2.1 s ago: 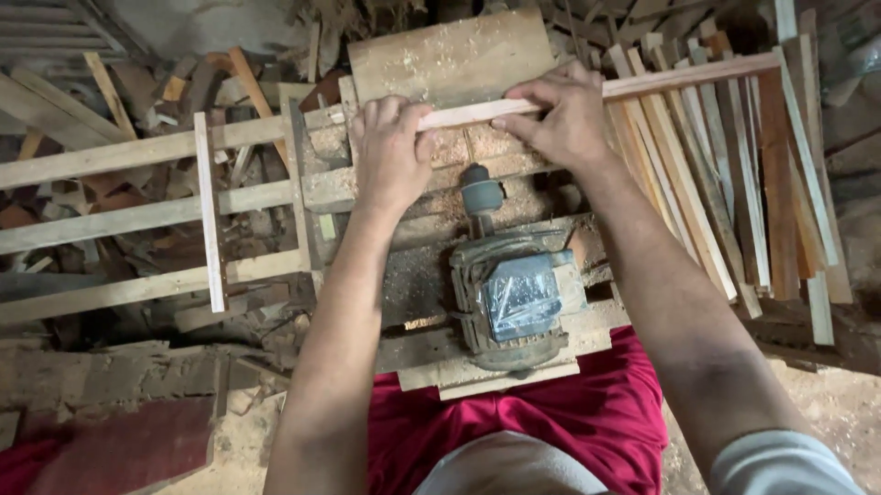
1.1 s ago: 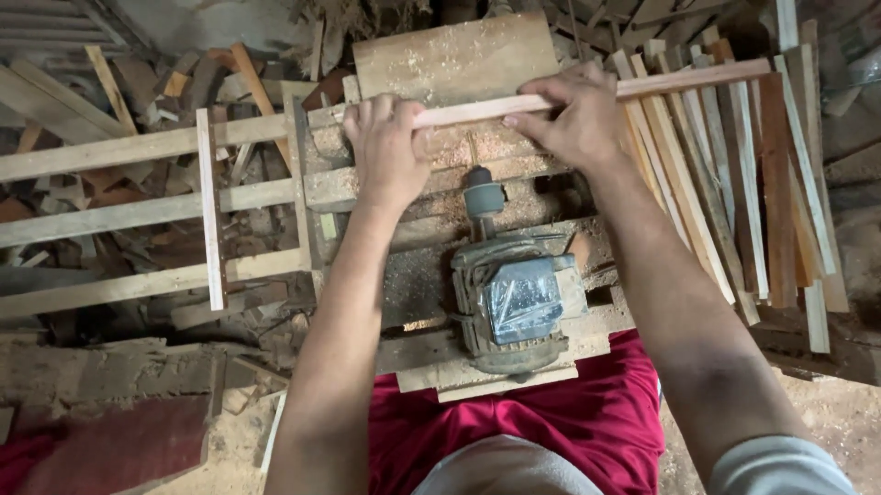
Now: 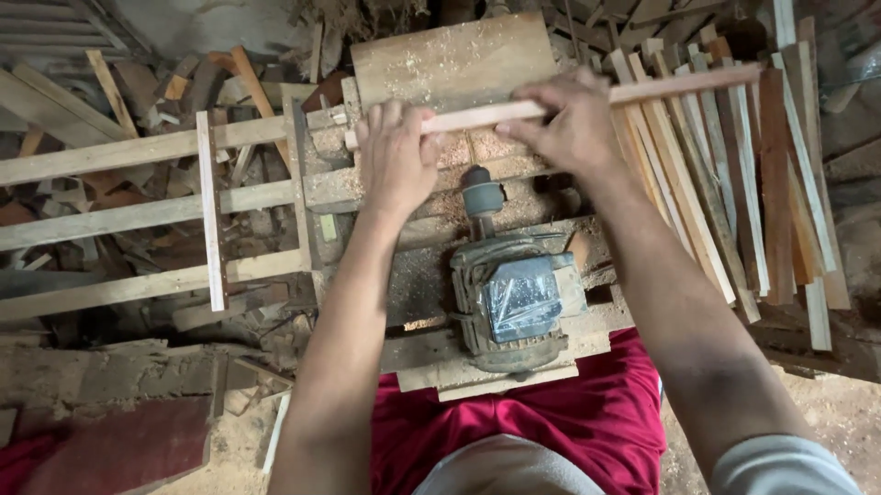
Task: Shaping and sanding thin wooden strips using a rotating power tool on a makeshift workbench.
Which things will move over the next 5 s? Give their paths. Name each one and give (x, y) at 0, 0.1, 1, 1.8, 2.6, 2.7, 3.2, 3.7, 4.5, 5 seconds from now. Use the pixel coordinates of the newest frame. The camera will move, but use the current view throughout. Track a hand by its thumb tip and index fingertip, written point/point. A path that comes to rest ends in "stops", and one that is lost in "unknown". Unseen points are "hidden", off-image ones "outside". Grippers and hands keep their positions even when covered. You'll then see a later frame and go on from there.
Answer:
long pale pink wooden strip: (553, 106) (542, 103) (536, 116) (517, 111) (504, 107) (501, 109) (495, 115) (497, 119) (476, 118) (473, 119)

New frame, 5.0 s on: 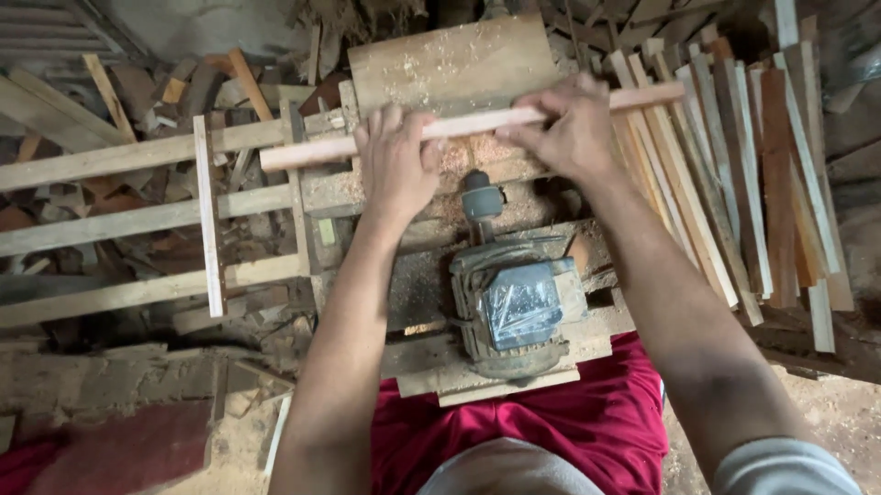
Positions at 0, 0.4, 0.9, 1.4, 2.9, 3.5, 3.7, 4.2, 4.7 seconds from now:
long pale pink wooden strip: (472, 124) (453, 125) (454, 129) (438, 123) (411, 133) (409, 139) (393, 135) (388, 139) (385, 144)

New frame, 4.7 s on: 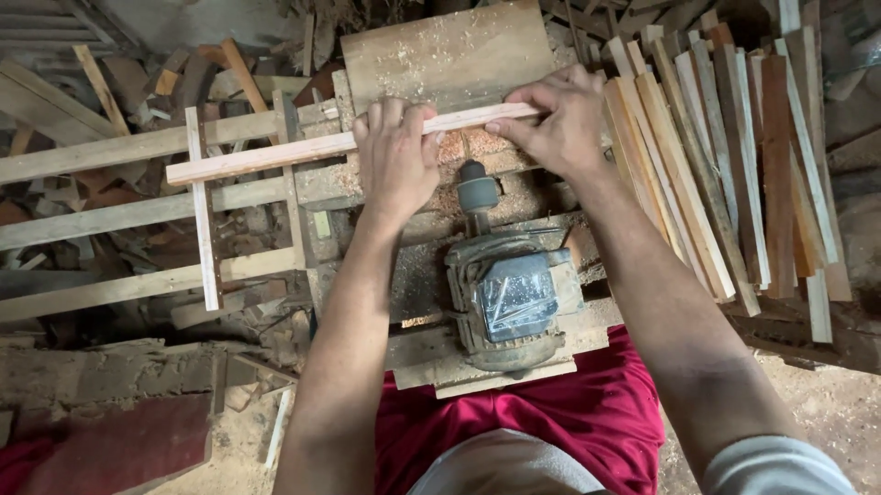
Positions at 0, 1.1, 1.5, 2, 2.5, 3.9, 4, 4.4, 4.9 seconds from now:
long pale pink wooden strip: (379, 135) (363, 136) (354, 134) (341, 136) (339, 141) (323, 144) (324, 145) (313, 144) (305, 143)
right hand: (490, 125)/(508, 98) (485, 123)/(503, 95) (487, 113)/(505, 81) (480, 125)/(494, 94) (478, 125)/(492, 95) (478, 127)/(487, 95) (480, 128)/(488, 96) (483, 118)/(492, 86) (476, 128)/(483, 92)

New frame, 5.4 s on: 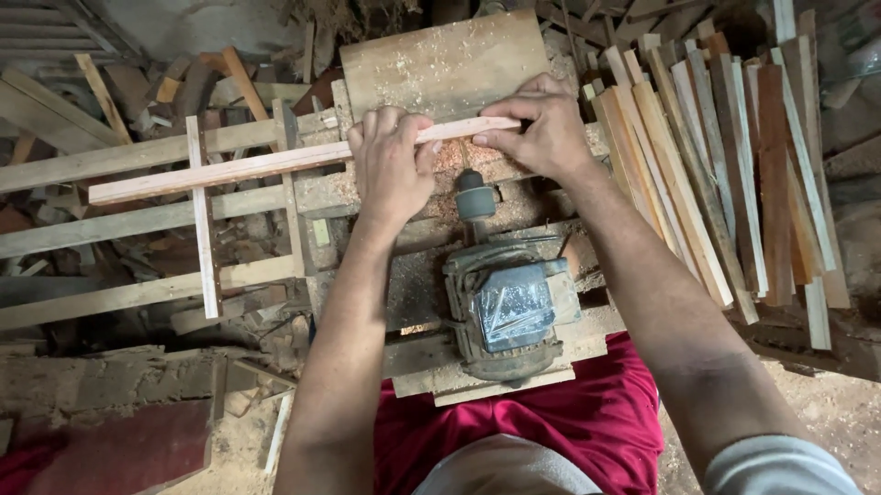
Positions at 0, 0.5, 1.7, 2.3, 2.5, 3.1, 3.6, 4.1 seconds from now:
long pale pink wooden strip: (301, 158) (285, 156) (266, 161) (268, 166) (267, 166) (299, 156) (291, 217) (179, 150)
left hand: (432, 145)/(429, 125) (437, 139)/(433, 116) (442, 138)/(435, 116) (438, 143)/(436, 122) (436, 145)/(436, 125) (361, 148)/(360, 122) (314, 179)/(298, 165) (221, 253)/(210, 245)
right hand: (478, 141)/(484, 109) (474, 135)/(480, 102) (470, 137)/(473, 109) (470, 138)/(472, 111) (470, 142)/(474, 115) (498, 108)/(498, 83) (294, 177)/(317, 180) (202, 229)/(214, 226)

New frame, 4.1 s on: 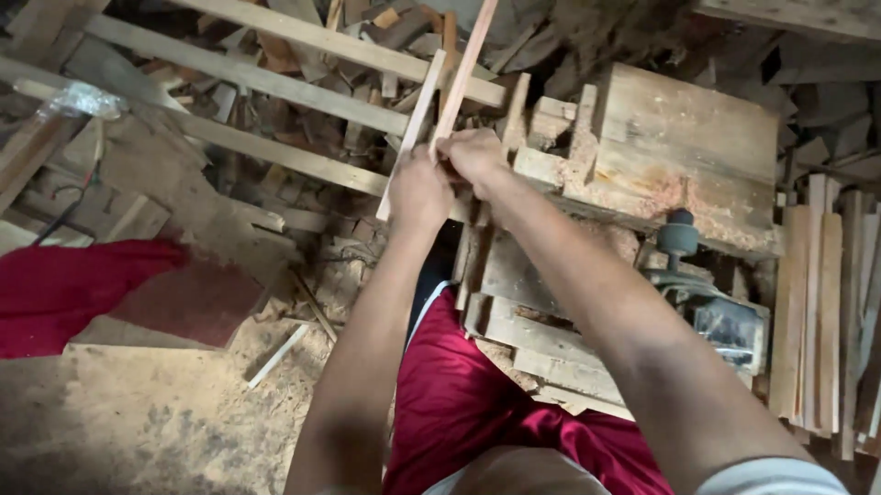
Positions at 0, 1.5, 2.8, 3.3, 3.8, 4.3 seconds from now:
long pale pink wooden strip: (464, 71) (445, 138) stops
short orange-tan wooden strip: hidden (847, 344) (778, 185) (792, 192) (798, 196) (800, 198)
left hand: (436, 170)/(429, 159) (850, 283)/(853, 257) (671, 160)/(683, 151) (685, 169)/(693, 155) (687, 172)/(697, 155) (677, 173)/(700, 158)
right hand: (440, 143)/(443, 146) (836, 298)/(846, 324) (758, 184)/(772, 172) (745, 187)/(759, 168) (739, 186)/(753, 173) (738, 186)/(753, 172)

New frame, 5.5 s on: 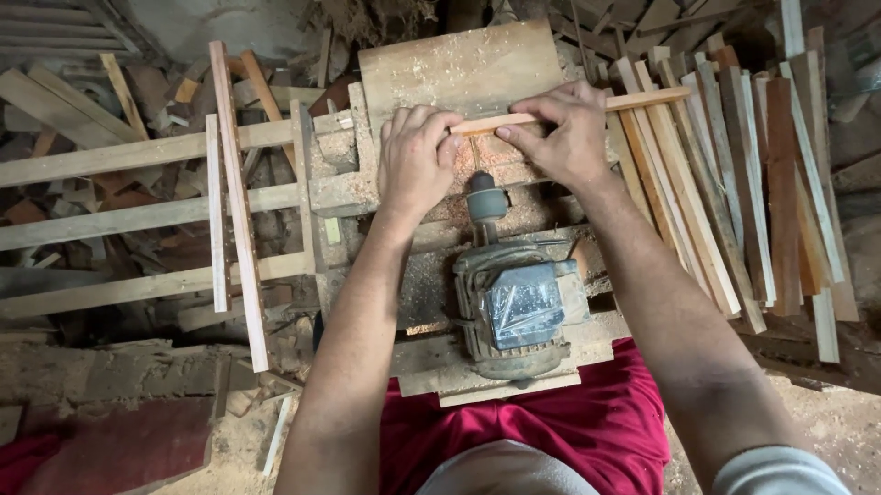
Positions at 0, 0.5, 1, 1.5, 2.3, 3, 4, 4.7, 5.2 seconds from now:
short orange-tan wooden strip: (564, 111) (568, 114) (571, 116) (553, 115) (550, 118) (535, 118) (512, 121) (502, 118) (491, 124)

